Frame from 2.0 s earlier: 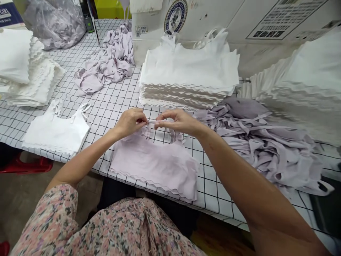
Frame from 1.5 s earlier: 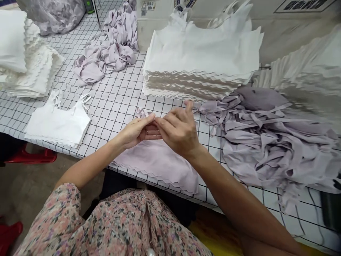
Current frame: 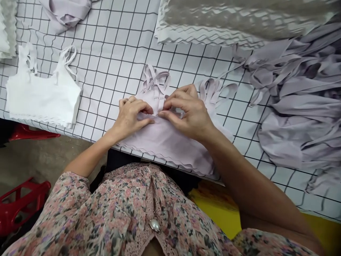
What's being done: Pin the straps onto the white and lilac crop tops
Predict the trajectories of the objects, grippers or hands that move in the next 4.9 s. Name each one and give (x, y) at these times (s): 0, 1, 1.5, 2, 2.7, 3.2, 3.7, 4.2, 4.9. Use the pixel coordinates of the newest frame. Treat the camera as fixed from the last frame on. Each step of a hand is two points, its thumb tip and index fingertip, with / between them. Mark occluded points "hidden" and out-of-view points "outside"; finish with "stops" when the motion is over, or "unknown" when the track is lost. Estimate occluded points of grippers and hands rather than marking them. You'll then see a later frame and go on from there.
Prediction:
lilac crop top with straps: (170, 139) (169, 139) (166, 138) (173, 133) (171, 131) (175, 130) (166, 127) (164, 127) (171, 132)
left hand: (154, 120)/(149, 116) (154, 119)/(148, 122) (153, 121)/(145, 122) (151, 122)/(145, 122) (160, 99)/(162, 94) (201, 82)/(206, 80) (211, 99)/(205, 106) (201, 100)/(196, 107) (202, 91)/(206, 92)
right hand: (156, 112)/(161, 114) (150, 115)/(157, 119) (158, 109)/(149, 114) (177, 70)/(157, 63) (232, 62)/(214, 62) (273, 34)/(245, 35) (248, 85)/(229, 71) unknown

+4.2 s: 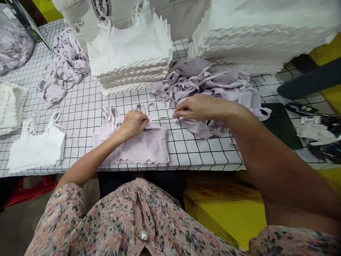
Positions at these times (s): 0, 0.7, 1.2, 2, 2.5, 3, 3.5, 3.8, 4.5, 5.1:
lilac crop top with straps: (133, 144) (134, 145) (133, 147) (135, 146) (135, 146) (136, 151) stops
left hand: (145, 120)/(147, 125) (144, 115)/(148, 115) (154, 126)/(161, 131) (150, 128)/(150, 131) (148, 126)/(146, 127) (146, 137)/(144, 138) (146, 137)/(144, 139) (148, 138)/(143, 140) (147, 138)/(146, 140) (147, 138)/(147, 140)

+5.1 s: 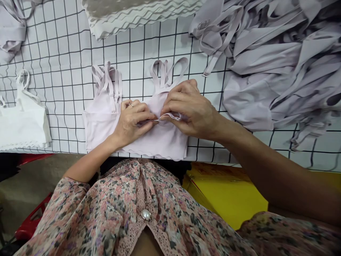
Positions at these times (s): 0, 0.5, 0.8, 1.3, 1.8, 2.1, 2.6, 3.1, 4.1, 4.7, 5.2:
lilac crop top with straps: (137, 132) (137, 132) (138, 132) (138, 133) (137, 132) (137, 133) (135, 131) (135, 131) (136, 129) (136, 128) (134, 124)
left hand: (156, 119)/(155, 122) (155, 120)/(155, 123) (156, 119)/(158, 122) (158, 120)/(155, 123) (158, 119)/(154, 122) (158, 118)/(152, 123) (158, 122)/(151, 122) (159, 120)/(151, 123) (157, 117)/(152, 109) (137, 137)/(135, 115) (136, 133)/(132, 112)
right hand: (158, 118)/(162, 120) (160, 118)/(159, 120) (160, 117)/(161, 120) (163, 116)/(160, 120) (157, 117)/(158, 119) (156, 116)/(155, 117) (172, 71)/(173, 72) (172, 53)/(168, 62) (168, 54)/(177, 63) (137, 138)/(140, 111) (157, 108)/(152, 99)

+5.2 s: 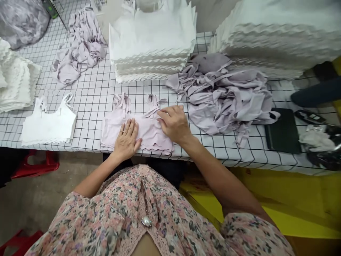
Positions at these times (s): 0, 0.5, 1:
left hand: (139, 139)/(137, 124) (138, 140)/(137, 123) (123, 137)/(115, 120)
right hand: (155, 120)/(151, 116) (167, 96)/(164, 93) (157, 144)/(165, 126)

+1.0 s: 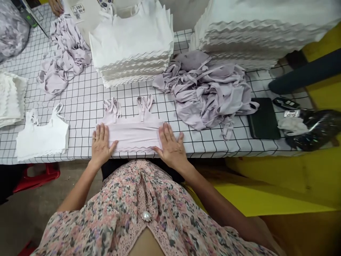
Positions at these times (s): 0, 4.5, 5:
lilac crop top with straps: hidden (151, 86) (129, 78)
left hand: (118, 141)/(109, 125) (123, 63)/(114, 77) (117, 9)/(114, 37)
right hand: (151, 145)/(158, 127) (157, 32)/(162, 51) unknown

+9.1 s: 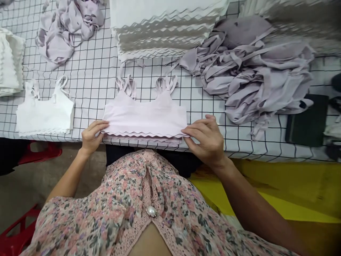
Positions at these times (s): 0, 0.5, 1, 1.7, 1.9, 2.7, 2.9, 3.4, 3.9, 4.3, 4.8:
lilac crop top with straps: (145, 118) (145, 121) (146, 123) (143, 125) (142, 124) (142, 123) (142, 123) (139, 123) (142, 123) (144, 121) (149, 125)
left hand: (103, 128)/(109, 127) (127, 129)/(128, 116) (110, 81)/(115, 79) (116, 81)/(118, 84) (105, 88)/(109, 92) (114, 130)/(117, 132) (115, 130)/(118, 134) (121, 138)/(123, 144) (125, 123)/(125, 124) (127, 114)/(125, 114) (131, 117)/(127, 113)
right hand: (184, 132)/(178, 134) (159, 139)/(159, 119) (122, 73)/(129, 81) (122, 81)/(124, 84) (120, 85)/(123, 89) (135, 110)/(132, 116) (133, 108)/(131, 112) (131, 122)/(122, 119) (124, 123)/(120, 119) (127, 115)/(125, 117) (132, 105)/(133, 109)

